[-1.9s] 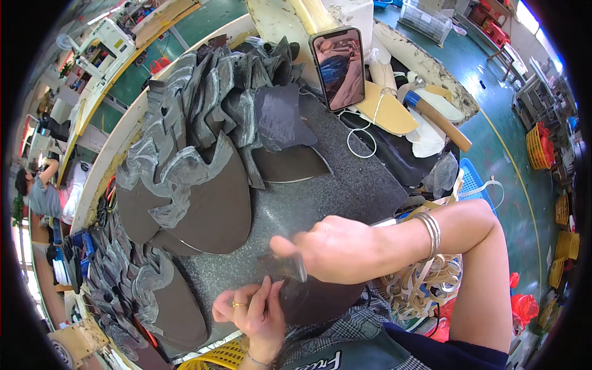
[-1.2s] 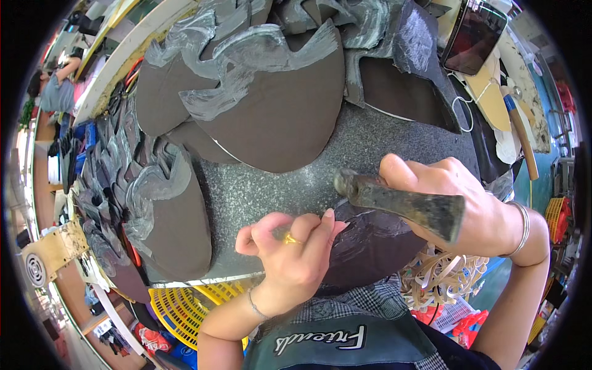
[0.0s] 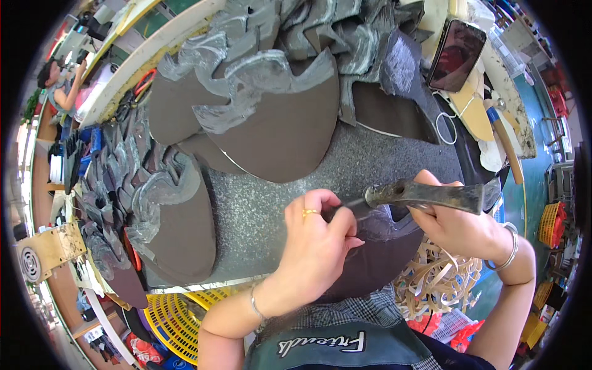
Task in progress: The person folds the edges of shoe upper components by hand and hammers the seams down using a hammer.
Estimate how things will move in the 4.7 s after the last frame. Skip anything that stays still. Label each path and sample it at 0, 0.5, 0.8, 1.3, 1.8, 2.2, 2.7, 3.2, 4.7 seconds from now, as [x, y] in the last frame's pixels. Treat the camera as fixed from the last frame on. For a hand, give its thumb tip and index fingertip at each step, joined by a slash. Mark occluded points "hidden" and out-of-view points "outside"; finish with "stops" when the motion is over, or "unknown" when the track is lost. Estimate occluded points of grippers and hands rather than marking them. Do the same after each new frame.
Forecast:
metal cobbler's hammer: [421, 195] [381, 71] [390, 82] [400, 255] [391, 261] [385, 263] [383, 262] [390, 258] [379, 219]
dark brown shoe upper piece: [370, 254] [188, 219] stops
dark brown shoe upper piece: [276, 120] [276, 120] [297, 143] [331, 245] [335, 256] [334, 258] [330, 257] [332, 257] [341, 255]
left hand: [354, 241]/[342, 235] [216, 83]/[215, 55] [253, 94]/[250, 80] [314, 223]/[314, 202] [320, 218]/[316, 211] [317, 227]/[324, 222] [325, 224]/[323, 201] [315, 217]/[317, 197] [305, 233]/[311, 218]
right hand: [417, 212]/[413, 198] [343, 101]/[365, 67] [349, 118]/[366, 92] [396, 266]/[399, 242] [391, 264]/[399, 246] [386, 267]/[396, 248] [390, 267]/[394, 244] [397, 263]/[396, 241] [380, 222]/[370, 209]

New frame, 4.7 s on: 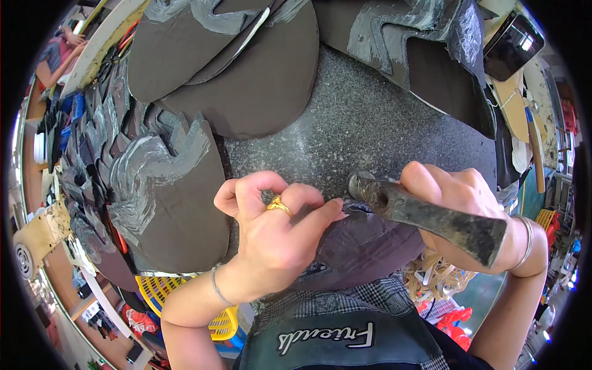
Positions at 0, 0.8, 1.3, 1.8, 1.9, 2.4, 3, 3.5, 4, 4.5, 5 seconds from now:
metal cobbler's hammer: [421, 215] [409, 222] [397, 227] [392, 224] [390, 262] [440, 193] [403, 211] [397, 222] [381, 243] [435, 226] [491, 176]
dark brown shoe upper piece: [361, 245] [351, 254] [348, 255] [350, 259] [348, 270] [363, 246] [353, 248] [357, 255] [350, 266] [365, 247] [212, 208]
left hand: [322, 219]/[334, 203] [320, 231]/[325, 213] [305, 241]/[315, 227] [297, 247]/[310, 237] [297, 246]/[310, 238] [321, 222]/[325, 201] [316, 226]/[312, 206] [324, 234]/[318, 220] [313, 246]/[316, 239] [346, 246]/[333, 238] [179, 200]/[154, 183]
right hand: [418, 217]/[413, 202] [410, 227]/[399, 202] [394, 242]/[383, 202] [391, 235]/[378, 204] [395, 251]/[385, 227] [430, 205]/[436, 200] [405, 221]/[390, 195] [404, 220]/[384, 200] [385, 238]/[368, 201] [445, 221]/[439, 205] [470, 193]/[473, 183]

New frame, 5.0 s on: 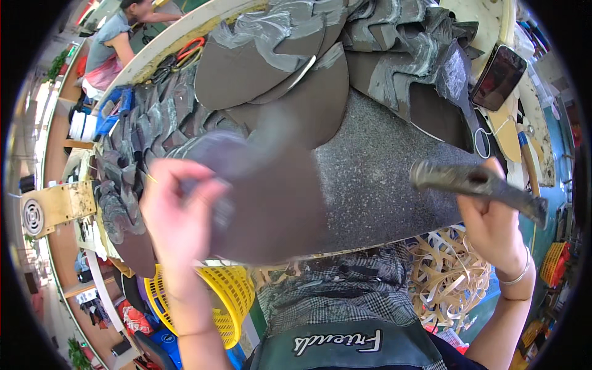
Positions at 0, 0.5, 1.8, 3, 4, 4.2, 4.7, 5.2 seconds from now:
metal cobbler's hammer: [476, 183] [322, 29] [441, 35] [434, 246] [417, 247] [417, 241] [419, 241] [410, 242]
dark brown shoe upper piece: [259, 194] [218, 187] stops
dark brown shoe upper piece: [248, 60] [264, 60] [376, 292] [367, 248] [358, 247] [357, 247] [360, 247] [353, 253]
left hand: [228, 189]/[211, 170] [274, 40]/[259, 9] [315, 241]/[317, 209] [347, 229]/[358, 220] [347, 231]/[353, 220] [341, 229]/[353, 218] [338, 234]/[350, 223] [328, 239]/[338, 225]
right hand: [460, 199]/[462, 190] [329, 42]/[330, 35] [411, 65]/[407, 58] [427, 250]/[438, 229] [416, 247]/[429, 230] [417, 245]/[429, 228] [418, 246]/[430, 225] [413, 247]/[426, 226]

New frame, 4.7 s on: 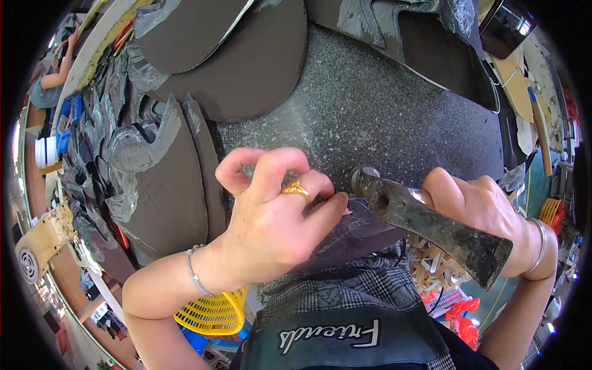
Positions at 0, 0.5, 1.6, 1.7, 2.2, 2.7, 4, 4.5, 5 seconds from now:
metal cobbler's hammer: [426, 223] [415, 225] [410, 217] [409, 215] [402, 197] [405, 193] [418, 192] stops
dark brown shoe upper piece: [350, 236] [342, 241] [357, 237] [357, 238] [350, 236] [353, 237] [360, 235] stops
left hand: [321, 218]/[335, 205] [310, 224]/[319, 208] [313, 190]/[322, 167] [309, 195]/[319, 167] [305, 194]/[314, 169] [309, 193]/[316, 172] [310, 194]/[317, 173] [315, 194]/[321, 174] [316, 192]/[321, 173]
right hand: [424, 228]/[440, 203] [418, 231]/[434, 206] [422, 217]/[435, 205] [421, 212]/[435, 200] [421, 198]/[415, 177] [415, 200]/[427, 185] [419, 206]/[430, 184] [423, 205]/[437, 192] [421, 206]/[435, 186]

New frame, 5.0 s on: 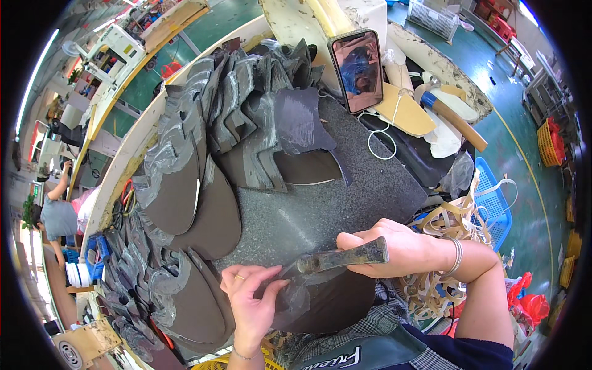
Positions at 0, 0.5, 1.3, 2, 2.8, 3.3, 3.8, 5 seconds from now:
metal cobbler's hammer: [342, 258] [336, 255] [332, 262] [337, 254] [351, 247] [329, 262] [325, 272] [339, 258]
dark brown shoe upper piece: [326, 299] [323, 300] [321, 301] [329, 296] [340, 289] [337, 294] [334, 296] [346, 292]
right hand: [349, 267]/[350, 251] [348, 268]/[343, 247] [346, 270]/[349, 256] [349, 265]/[344, 246] [359, 261]/[345, 249] [342, 263]/[325, 250] [341, 265]/[321, 256] [354, 263]/[334, 246]

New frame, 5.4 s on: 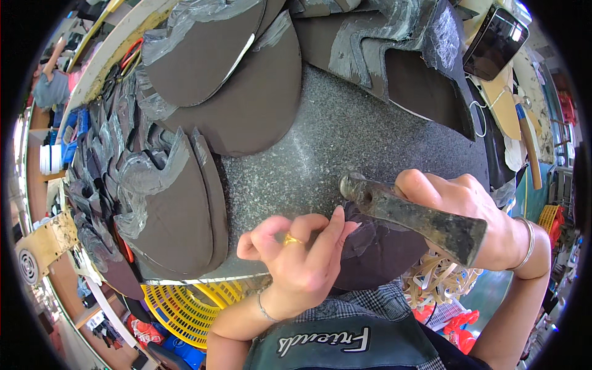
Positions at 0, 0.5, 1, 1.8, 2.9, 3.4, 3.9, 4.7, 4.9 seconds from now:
metal cobbler's hammer: [409, 215] [395, 233] [447, 200] outside [496, 204] [414, 261] [415, 265] [417, 235] [418, 233]
dark brown shoe upper piece: [375, 252] [365, 261] [378, 238] [172, 203] stops
dark brown shoe upper piece: [197, 52] [197, 52] [197, 52] [225, 31] [287, 230] [333, 252] [341, 259] stops
left hand: [344, 231]/[338, 213] [337, 240]/[333, 223] [358, 246]/[349, 236] [187, 65]/[182, 46] [280, 217]/[280, 188] [330, 242]/[319, 215] [342, 223]/[350, 203] [335, 224]/[341, 202] [333, 226]/[341, 212]
right hand: [413, 237]/[411, 202] [409, 234]/[406, 210] [440, 224]/[437, 202] outside [462, 219]/[472, 188] [413, 266]/[419, 241] [430, 270]/[412, 235] [412, 255]/[414, 220] [410, 253]/[415, 219]

